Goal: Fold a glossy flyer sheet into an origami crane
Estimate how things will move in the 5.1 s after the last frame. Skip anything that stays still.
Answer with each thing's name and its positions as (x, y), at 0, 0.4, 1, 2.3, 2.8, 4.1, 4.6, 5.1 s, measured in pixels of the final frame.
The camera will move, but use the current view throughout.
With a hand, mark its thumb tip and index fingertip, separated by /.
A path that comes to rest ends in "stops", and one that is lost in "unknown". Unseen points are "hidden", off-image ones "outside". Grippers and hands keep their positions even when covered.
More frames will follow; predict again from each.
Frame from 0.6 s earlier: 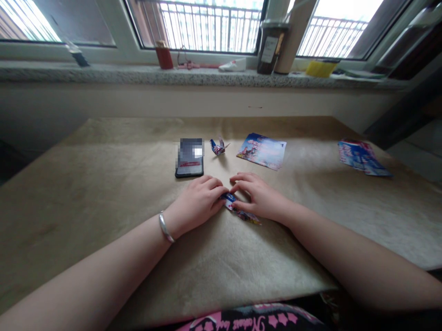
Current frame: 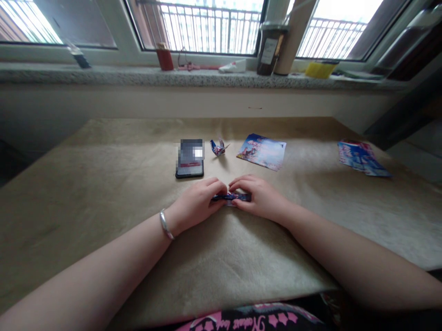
partly folded glossy flyer: (231, 198) (231, 195) (231, 192) (237, 204) (232, 202) (230, 200) (230, 195) (229, 189)
left hand: (225, 200)/(225, 198) (224, 200)/(235, 193) (221, 196)/(229, 191) (224, 201)/(231, 200) (224, 200)/(230, 197) (228, 209)/(223, 202) (227, 198)/(225, 200) (227, 196)/(227, 197)
right hand: (234, 201)/(230, 196) (237, 194)/(236, 193) (235, 194)/(238, 195) (236, 197)/(230, 195) (238, 197)/(232, 198) (235, 202)/(233, 204) (237, 201)/(237, 201) (236, 199)/(238, 201)

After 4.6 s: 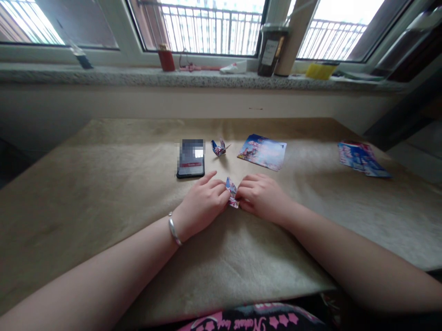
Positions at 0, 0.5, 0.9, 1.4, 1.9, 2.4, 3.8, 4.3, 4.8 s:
partly folded glossy flyer: (232, 194) (230, 188) stops
left hand: (228, 198)/(226, 199) (229, 196)/(229, 197) (227, 195)/(227, 195) (228, 195)/(227, 195) (225, 197)/(227, 193) (223, 195)/(230, 194) (225, 196)/(230, 190) (223, 200)/(230, 195) (222, 201)/(231, 196)
right hand: (239, 201)/(238, 200) (237, 199)/(240, 200) (236, 194)/(241, 198) (236, 193)/(240, 195) (234, 190)/(238, 192) (234, 191)/(240, 192) (231, 192)/(231, 191) (235, 194)/(233, 197) (236, 197)/(233, 199)

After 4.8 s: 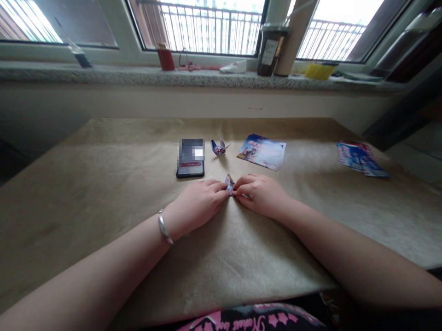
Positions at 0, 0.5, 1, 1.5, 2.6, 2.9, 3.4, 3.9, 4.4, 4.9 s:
partly folded glossy flyer: (229, 186) (230, 187) (232, 191) (232, 195) (230, 196) (230, 197) (232, 198) (232, 199) (230, 198) (229, 197)
left hand: (223, 200)/(232, 195) (222, 197)/(233, 192) (223, 197)/(227, 194) (228, 199)/(225, 196) (224, 194)/(226, 192) (221, 196)/(226, 196) (231, 201)/(226, 200) (229, 199)/(224, 203) (225, 195)/(230, 191) (223, 192)/(226, 196)

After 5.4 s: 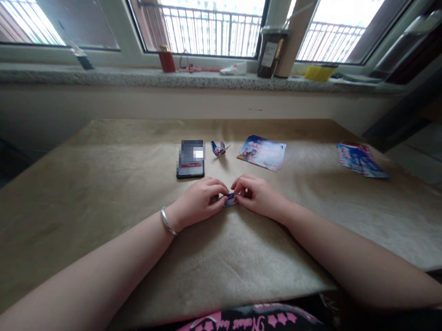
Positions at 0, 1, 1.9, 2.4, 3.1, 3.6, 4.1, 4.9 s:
partly folded glossy flyer: (231, 198) (231, 196) (229, 196) (232, 195) (231, 192) (227, 185) stops
left hand: (227, 198)/(230, 199) (229, 202)/(230, 200) (229, 200)/(228, 197) (229, 197)/(227, 196) (225, 190)/(224, 191) (228, 188)/(228, 187) (225, 189)/(227, 194) (228, 193)/(231, 194)

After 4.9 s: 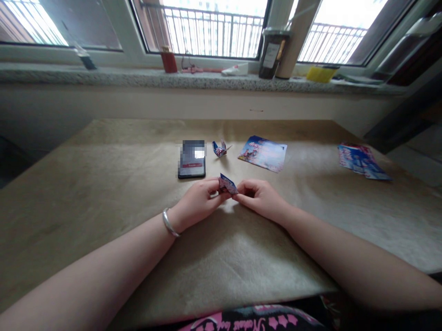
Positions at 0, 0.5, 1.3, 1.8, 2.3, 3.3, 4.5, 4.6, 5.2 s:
partly folded glossy flyer: (227, 186) (229, 191) (233, 191) (229, 187) (231, 190) (232, 196) (231, 200) stops
left hand: (230, 194)/(233, 195) (233, 198)/(231, 205) (233, 197)/(239, 178) (231, 189)/(229, 188) (233, 192)/(233, 188) (236, 197)/(233, 199) (238, 198)/(234, 201) stops
right hand: (233, 198)/(235, 200) (236, 197)/(236, 199) (236, 196)/(236, 202) (237, 191)/(234, 192) (237, 192)/(236, 190) (240, 193)/(240, 193) (241, 199)/(241, 196) (241, 198)/(242, 197) (240, 198)/(238, 200)

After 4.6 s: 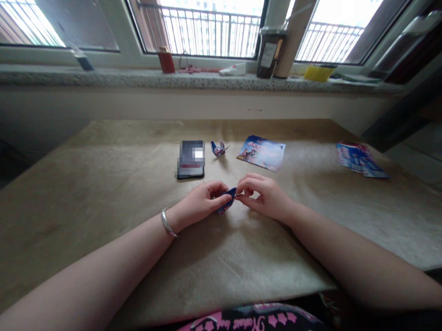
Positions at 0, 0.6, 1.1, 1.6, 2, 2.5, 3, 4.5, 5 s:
partly folded glossy flyer: (228, 200) (228, 201) (227, 199) (225, 195) (223, 191) (221, 188) (221, 188) (231, 187) (230, 188)
left hand: (234, 197)/(231, 201) (235, 199)/(232, 203) (236, 200)/(232, 203) (234, 196)/(228, 201) (233, 192)/(226, 198) (229, 192)/(226, 195) (230, 190)/(227, 195) (232, 192)/(232, 190) (232, 195)/(233, 190)

